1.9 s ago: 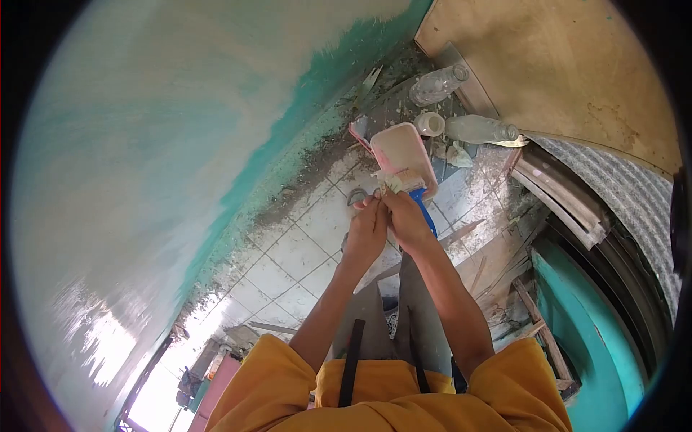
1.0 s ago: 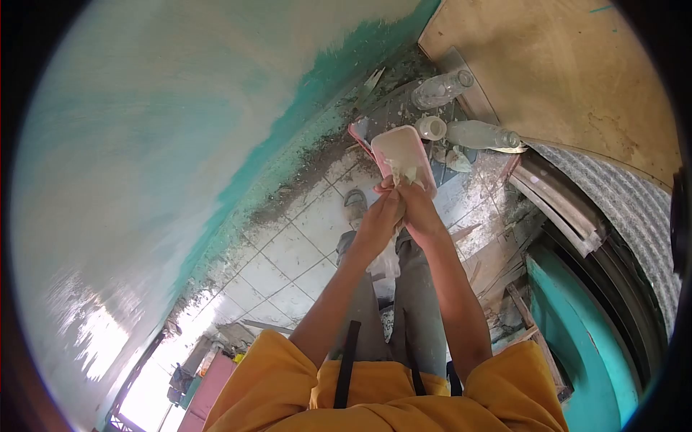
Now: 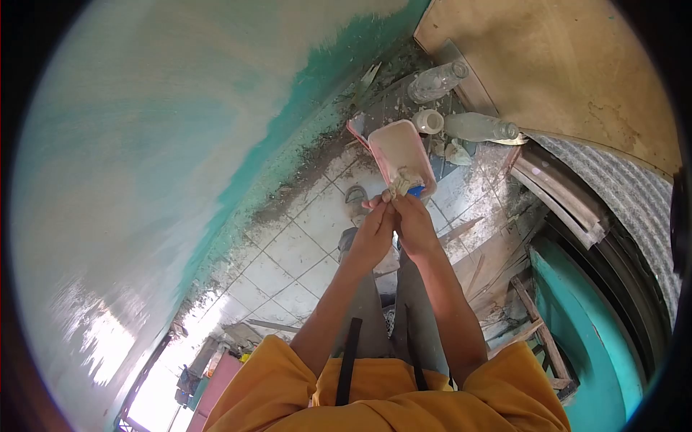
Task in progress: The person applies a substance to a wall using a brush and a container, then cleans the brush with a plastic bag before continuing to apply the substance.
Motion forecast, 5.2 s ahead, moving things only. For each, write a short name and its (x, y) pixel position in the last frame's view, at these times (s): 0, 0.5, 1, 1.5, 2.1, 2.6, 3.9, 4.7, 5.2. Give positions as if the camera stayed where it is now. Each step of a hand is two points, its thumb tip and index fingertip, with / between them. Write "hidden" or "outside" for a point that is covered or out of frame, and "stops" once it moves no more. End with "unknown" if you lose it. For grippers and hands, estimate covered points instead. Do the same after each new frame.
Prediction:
paint-smeared clear plastic bag: (400, 186) (396, 204) (399, 203) (399, 210) (400, 190) (397, 189) (396, 191) (399, 184) (398, 179)
left hand: (391, 208)/(400, 211) (392, 224)/(394, 230) (393, 235)/(394, 243) (382, 197)/(400, 209) (391, 179)/(405, 187) (394, 188)/(397, 183) (388, 174)/(397, 178) (391, 180)/(404, 185) (394, 191)/(395, 192)
right hand: (394, 195)/(381, 197) (395, 177)/(386, 182) (395, 171)/(388, 174) (395, 182)/(387, 186) (397, 184)/(384, 195) (398, 173)/(383, 185) (398, 172)/(382, 179) (400, 179)/(381, 178) (397, 170)/(386, 178)

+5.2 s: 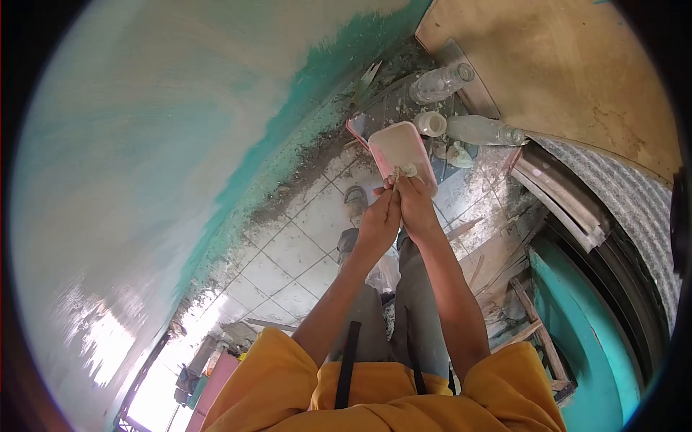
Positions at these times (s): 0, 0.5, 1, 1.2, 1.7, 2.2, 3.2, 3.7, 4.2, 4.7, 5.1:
paint-smeared clear plastic bag: (399, 184) (392, 188) (400, 183) (399, 179) (408, 179) (408, 166) (404, 176) (404, 178) (403, 172) (404, 167) (406, 173)
left hand: (395, 196)/(396, 196) (382, 177)/(397, 189) (394, 185)/(401, 193) (397, 189)/(396, 182) (405, 184)/(404, 177) (408, 182)/(407, 178) (397, 185)/(394, 180) (397, 188)/(397, 183) (398, 188)/(398, 184) (400, 182)/(397, 177) (401, 196)/(399, 181)
right hand: (398, 174)/(387, 182) (389, 186)/(374, 181) (403, 176)/(386, 182) (400, 175)/(385, 181) (416, 165)/(402, 161) (423, 157)/(405, 167) (406, 175)/(401, 187) (406, 173)/(403, 172) (407, 164)/(405, 165) (409, 158)/(403, 167) (407, 169)/(403, 175)

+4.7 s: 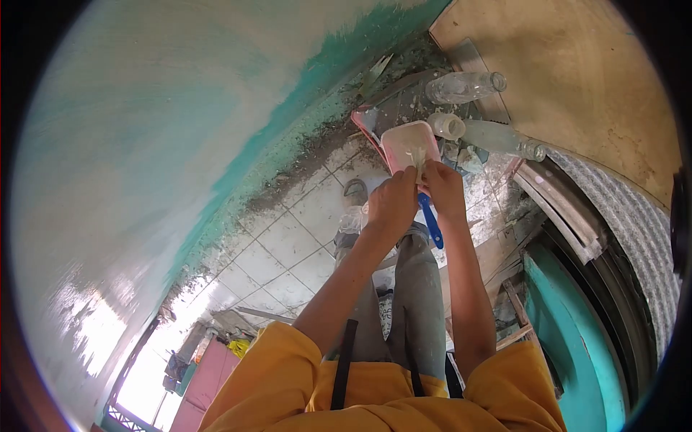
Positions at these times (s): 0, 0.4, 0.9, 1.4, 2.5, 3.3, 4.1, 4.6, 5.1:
paint-smeared clear plastic bag: (418, 170) (419, 175) (418, 174) (419, 175) (415, 185) (419, 182) (419, 181) (416, 178) (412, 178)
left hand: (413, 185)/(411, 179) (412, 199)/(411, 183) (413, 197)/(412, 189) (413, 188)/(412, 190) (407, 198)/(409, 189) (421, 202)/(415, 198) (421, 203)/(414, 201) (420, 201)/(413, 200) (410, 195)/(404, 189)
right hand: (425, 161)/(417, 168) (421, 171)/(415, 177) (421, 166)/(414, 169) (430, 157)/(418, 166) (414, 181)/(403, 182) (421, 175)/(413, 172) (416, 158)/(412, 162) (414, 153)/(408, 156) (416, 159)/(408, 165)

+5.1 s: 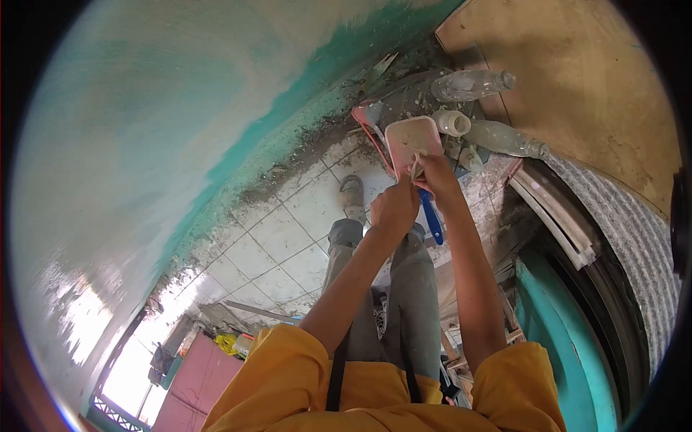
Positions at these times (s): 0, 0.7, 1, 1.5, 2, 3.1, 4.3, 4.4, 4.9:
pink rectangular plastic container: (413, 148) (413, 148) (413, 148) (413, 158) (377, 164) (390, 159) (384, 161) stops
blue-handled paintbrush: (427, 205) (427, 205) (427, 205) (431, 197) (398, 202) (412, 200) (402, 213) stops
paint-smeared clear plastic bag: (416, 171) (438, 198) (471, 209) (505, 219) (445, 165) stops
clear plastic bottle: (504, 138) (504, 138) (504, 138) (504, 138) (504, 138) (506, 139) (441, 183) (440, 184) (438, 188)
left hand: (413, 189)/(406, 182) (433, 208)/(428, 201) (411, 184)/(397, 174) (400, 162)/(395, 155) (358, 169)/(362, 162) (371, 163)/(375, 156) (359, 164)/(359, 152) (360, 166)/(359, 155) (358, 168)/(362, 163)
right hand: (420, 153)/(411, 159) (440, 175)/(433, 173) (471, 186)/(465, 181) (495, 182)/(484, 175) (437, 162)/(434, 156) (484, 144)/(512, 130) (450, 209)/(459, 171) (450, 209)/(458, 173) (451, 213)/(457, 178)

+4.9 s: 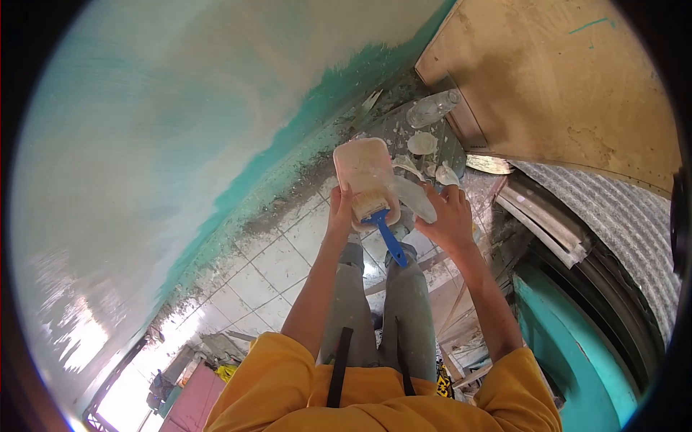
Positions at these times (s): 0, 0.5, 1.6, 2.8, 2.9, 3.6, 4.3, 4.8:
pink rectangular plastic container: (367, 183) (368, 183) (371, 180) (366, 172) (364, 174) (295, 252) (228, 288) (215, 316)
blue-handled paintbrush: (379, 220) (381, 219) (385, 219) (384, 219) (380, 225) (221, 422) (132, 407) outside
clear plastic bottle: (411, 195) (411, 197) (454, 186) (465, 144) stops
left hand: (344, 183)/(349, 183) (345, 184)/(351, 184) (347, 183)/(354, 178) (335, 173)/(353, 164) (332, 176)/(352, 166) (213, 269)/(264, 230) (155, 312)/(204, 265) (157, 352)/(192, 293)
right hand: (426, 217)/(425, 185) (425, 219)/(425, 186) (442, 205)/(457, 177) (458, 166)/(480, 142) (464, 183)/(489, 157) (239, 421)/(253, 402) (127, 400)/(150, 392) outside/(184, 431)

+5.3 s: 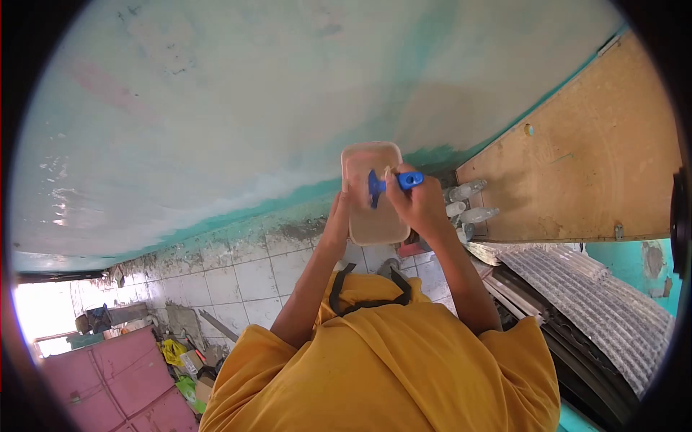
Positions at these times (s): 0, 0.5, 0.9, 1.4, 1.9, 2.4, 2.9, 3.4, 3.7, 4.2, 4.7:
pink rectangular plastic container: (374, 194) (311, 184) (297, 181) (293, 187) (302, 189) (307, 189) (308, 192) (306, 192) (286, 193) (269, 203) (278, 213)
blue-handled paintbrush: (385, 185) (323, 175) (285, 191) (287, 175) (293, 192) (305, 199) (302, 194) (308, 170) (284, 171) (267, 182) (264, 199)
left hand: (340, 187)/(357, 184) (276, 177)/(301, 178) (264, 173)/(290, 176) (260, 172)/(291, 174) (269, 174)/(301, 175) (271, 175)/(306, 173) (277, 177)/(307, 178) (268, 181)/(297, 179) (249, 186)/(279, 180) (230, 204)/(260, 193) (237, 216)/(264, 203)
right hand: (389, 179)/(397, 185) (322, 166)/(334, 172) (286, 180)/(298, 188) (289, 171)/(299, 174) (293, 181)/(306, 188) (311, 182)/(323, 192) (309, 182)/(321, 190) (313, 162)/(321, 174) (288, 164)/(299, 173) (264, 173)/(274, 177) (261, 186)/(270, 188)

